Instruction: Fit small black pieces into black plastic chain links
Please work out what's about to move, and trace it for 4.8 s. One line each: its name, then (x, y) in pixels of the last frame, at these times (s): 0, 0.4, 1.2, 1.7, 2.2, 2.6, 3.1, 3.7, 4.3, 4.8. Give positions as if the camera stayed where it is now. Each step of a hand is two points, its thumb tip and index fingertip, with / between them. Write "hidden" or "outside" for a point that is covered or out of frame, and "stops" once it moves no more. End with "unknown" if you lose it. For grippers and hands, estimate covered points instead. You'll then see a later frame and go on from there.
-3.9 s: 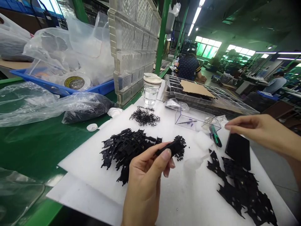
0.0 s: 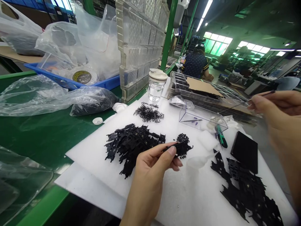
black plastic chain link: (179, 148) (181, 148) (189, 155) (193, 172) (191, 163) (191, 157) (199, 160) (208, 167) (207, 171) (210, 172)
thin metal applicator tool: (252, 100) (240, 103) hidden hidden hidden hidden hidden hidden hidden hidden
left hand: (178, 146)/(180, 145) (176, 144)/(179, 142) (187, 161)/(179, 154) (198, 183)/(192, 186) (196, 173)/(188, 165) (188, 164)/(189, 159) (195, 173)/(202, 177) (196, 180)/(213, 183) (197, 189)/(211, 194) (189, 182)/(204, 190)
right hand: (250, 100)/(255, 99) (240, 106)/(243, 104) (216, 129)/(204, 120) (192, 157)/(178, 136) (189, 150)/(181, 137) (189, 139)/(186, 141) (193, 152)/(187, 143) (195, 156)/(185, 135) (193, 157)/(182, 135) (198, 153)/(184, 134)

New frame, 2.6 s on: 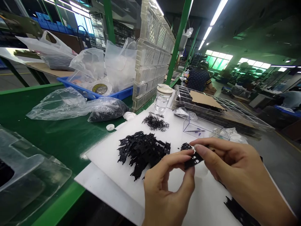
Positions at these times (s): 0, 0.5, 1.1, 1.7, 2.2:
black plastic chain link: (195, 159) (201, 160) (209, 167) (209, 172) (211, 172)
left hand: (192, 165)/(193, 160) (198, 171)/(203, 172) (199, 178)/(212, 179) (200, 186)/(211, 188) (193, 180)/(205, 184)
right hand: (193, 144)/(190, 147) (196, 154)/(192, 148) (198, 158)/(190, 141) (196, 159)/(187, 141) (201, 155)/(189, 141)

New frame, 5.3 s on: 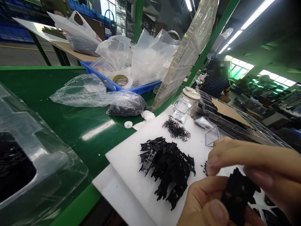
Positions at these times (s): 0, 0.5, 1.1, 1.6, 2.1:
black plastic chain link: hidden hidden (250, 204) (252, 201) (242, 192)
small black clip: hidden hidden (190, 133) (207, 135) (218, 143)

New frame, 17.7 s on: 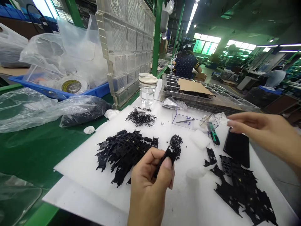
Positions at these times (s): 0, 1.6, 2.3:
black plastic chain link: (166, 161) (174, 164) (172, 163)
thin metal applicator tool: (208, 117) hidden (200, 136)
left hand: (169, 155)/(170, 165) (177, 158)/(171, 165) (175, 158)/(170, 163)

